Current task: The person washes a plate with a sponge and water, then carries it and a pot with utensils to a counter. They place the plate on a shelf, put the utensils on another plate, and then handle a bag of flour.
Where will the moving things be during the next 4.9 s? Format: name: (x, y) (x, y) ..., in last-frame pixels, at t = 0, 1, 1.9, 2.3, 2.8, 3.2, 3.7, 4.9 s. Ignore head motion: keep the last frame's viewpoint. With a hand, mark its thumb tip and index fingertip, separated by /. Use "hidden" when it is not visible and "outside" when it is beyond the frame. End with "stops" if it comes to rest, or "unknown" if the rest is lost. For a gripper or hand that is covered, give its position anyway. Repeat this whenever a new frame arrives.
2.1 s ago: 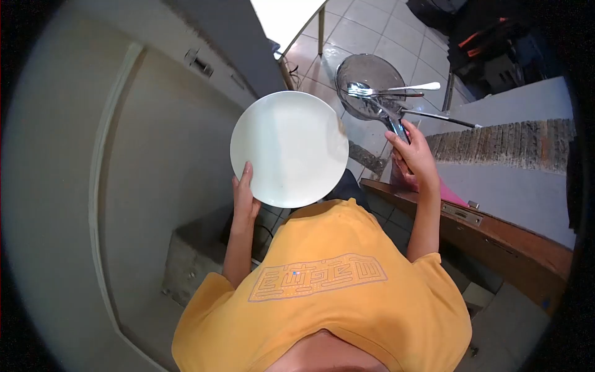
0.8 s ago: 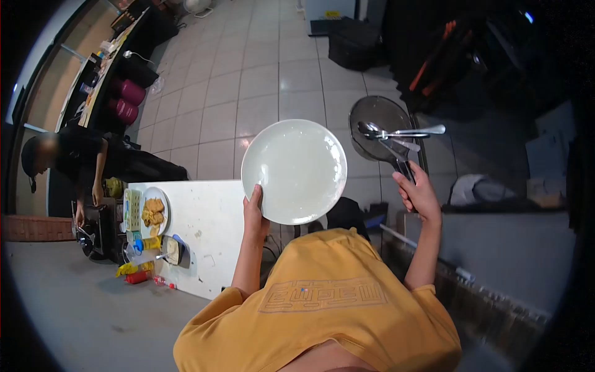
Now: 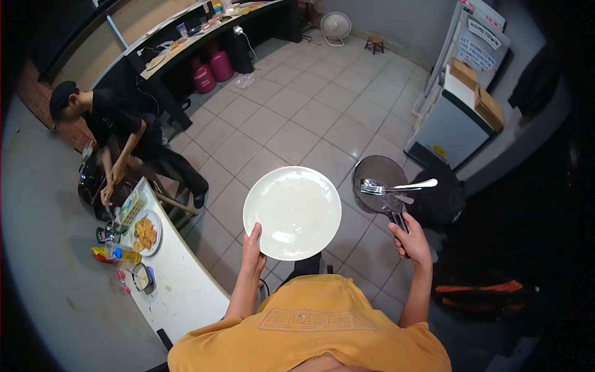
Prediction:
plain cream plate: (292, 213) (244, 56) (209, 35) (203, 31) (197, 29) (200, 27) (203, 24) outside
transparent gray pot with handle: (380, 185) (276, 31) (229, 17) (219, 16) (214, 20) stops
bunch of metal forks and spoons: (392, 188) (283, 30) (233, 17) (223, 15) (217, 18) stops
left hand: (259, 222)/(262, 216) (229, 59)/(230, 64) (200, 36)/(199, 40) (195, 32)/(195, 36) (190, 30)/(189, 33) unknown
right hand: (391, 223)/(395, 224) (287, 33)/(291, 35) (234, 15)/(237, 16) (223, 14)/(225, 15) (217, 18)/(219, 18) (216, 19)/(218, 20) (232, 9)/(233, 10) outside

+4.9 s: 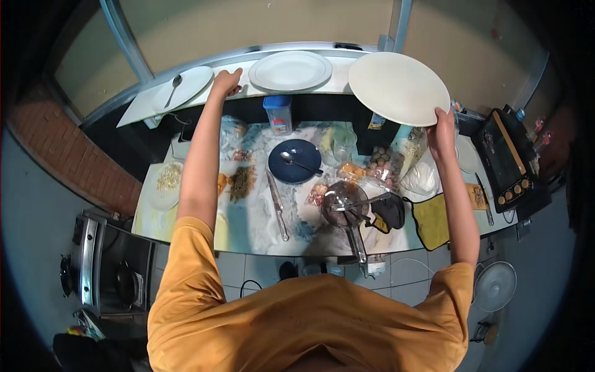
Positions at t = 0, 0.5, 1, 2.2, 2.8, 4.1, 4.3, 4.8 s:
plain cream plate: (399, 88) (383, 71) (370, 72) (353, 75) hidden hidden hidden hidden
transparent gray pot with handle: (345, 204) (345, 204) (345, 204) (345, 204) (345, 204) (345, 204) (343, 212) (314, 248)
bunch of metal forks and spoons: (358, 206) (358, 206) (358, 206) (358, 206) (358, 206) (402, 217) (417, 241) (402, 247)
large white rimmed plate: (290, 72) (290, 71) (277, 72) stops
left hand: (241, 66)/(236, 80) (260, 70)/(254, 77) (247, 70)/(238, 75) (255, 184)/(250, 186) (262, 210)/(261, 217) (359, 231)/(354, 235) (354, 244)/(347, 250) (323, 285)/(317, 290)
right hand: (437, 106)/(434, 94) (411, 82)/(408, 78) (399, 79)/(398, 72) (378, 83)/(382, 88) (391, 165)/(392, 170) (412, 229)/(413, 226) (421, 255)/(422, 255) (406, 258)/(406, 260)

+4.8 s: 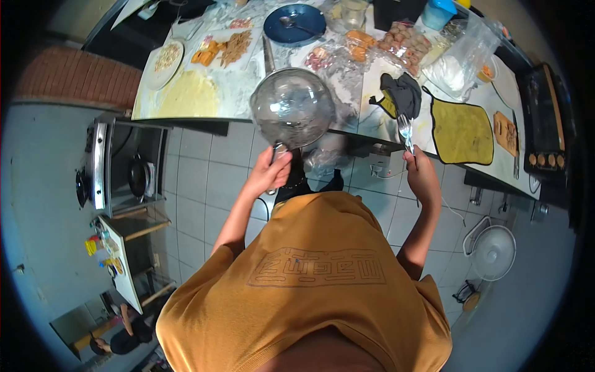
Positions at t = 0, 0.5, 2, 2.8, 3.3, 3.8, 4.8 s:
transparent gray pot with handle: (292, 108) (212, 171) (225, 103) (256, 69) (249, 79) (232, 78) (209, 61)
bunch of metal forks and spoons: (406, 135) (348, 127) outside outside stops
small clear bag of pink food: (319, 59) (319, 59) (319, 59) (319, 59) (319, 59) (319, 59) (307, 44)
left hand: (291, 153)/(284, 159) (212, 208)/(206, 199) (237, 148)/(239, 146) (266, 116)/(267, 114) (259, 122)/(261, 121) (244, 113)/(246, 116) (202, 95)/(206, 98)
right hand: (409, 150)/(409, 155) (356, 146)/(358, 145) outside outside outside outside (308, 28)/(300, 30)

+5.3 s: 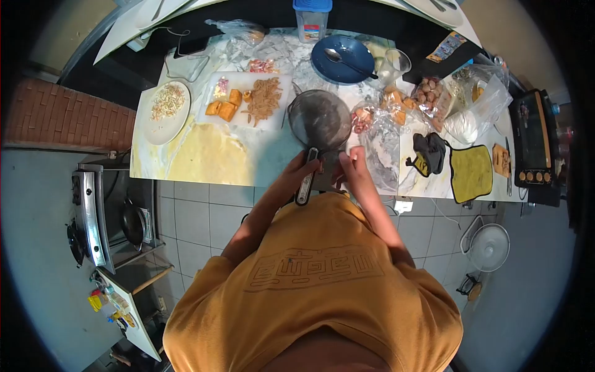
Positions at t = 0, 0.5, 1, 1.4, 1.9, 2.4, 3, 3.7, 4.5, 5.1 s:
transparent gray pot with handle: (320, 120) (338, 113) (337, 109) (340, 108) (340, 108) (342, 99) stops
small clear bag of pink food: (361, 119) (361, 119) (369, 120) (372, 118) (386, 123) stops
steel kitchen knife: (297, 98) (297, 98) (297, 98) (297, 98) (312, 124) (306, 115) (304, 121) stops
left hand: (319, 159)/(322, 156) (344, 142)/(351, 141) (347, 142)/(345, 144) (316, 162)/(306, 156) (321, 152)/(308, 135) (310, 144)/(298, 126) (261, 227)/(284, 220) (270, 289)/(285, 278) (226, 243)/(225, 234) unknown
right hand: (344, 151)/(341, 159) (360, 136)/(345, 147) (367, 124)/(386, 120) (395, 111)/(394, 114) (363, 154)/(370, 153) (355, 152)/(352, 154) (297, 241)/(285, 223) (325, 289)/(313, 274) (292, 235)/(285, 215) unknown

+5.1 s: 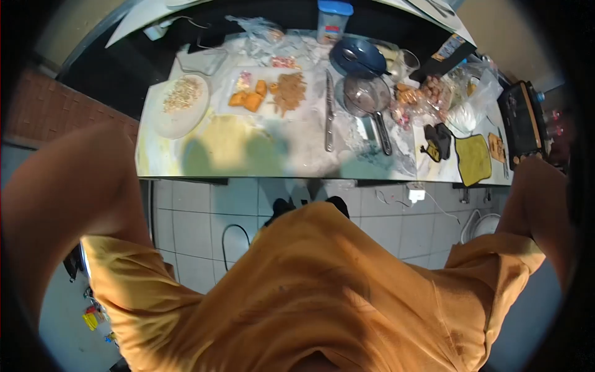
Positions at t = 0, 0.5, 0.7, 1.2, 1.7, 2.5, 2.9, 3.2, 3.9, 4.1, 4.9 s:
blue bowl with spoon: (358, 58) (358, 58) (358, 58) (358, 58) (360, 58) (353, 57) (353, 55) (347, 55) (315, 83) (304, 119) (198, 318)

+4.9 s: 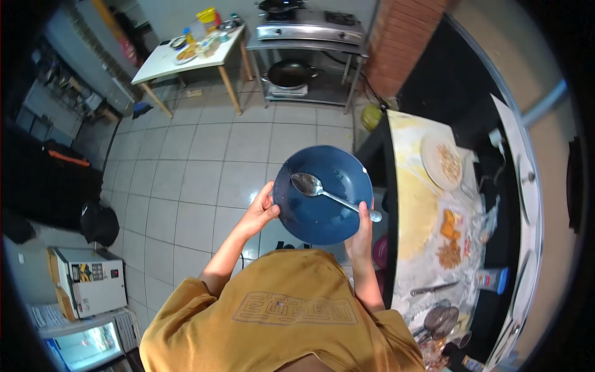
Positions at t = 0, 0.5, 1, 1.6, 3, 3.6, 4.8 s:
blue bowl with spoon: (323, 194) (219, 135) (164, 85) (132, 77) (152, 61) stops
left hand: (282, 202)/(286, 184) (192, 160)/(191, 152) (138, 120)/(140, 122) (107, 107)/(109, 107) (107, 87)/(109, 89) (112, 81)/(114, 83) (175, 51)/(177, 54)
right hand: (365, 201)/(359, 186) (251, 121)/(246, 123) (179, 69)/(184, 71) (142, 66)/(143, 69) (155, 60)/(160, 61) (155, 66)/(158, 67) (201, 57)/(203, 57)

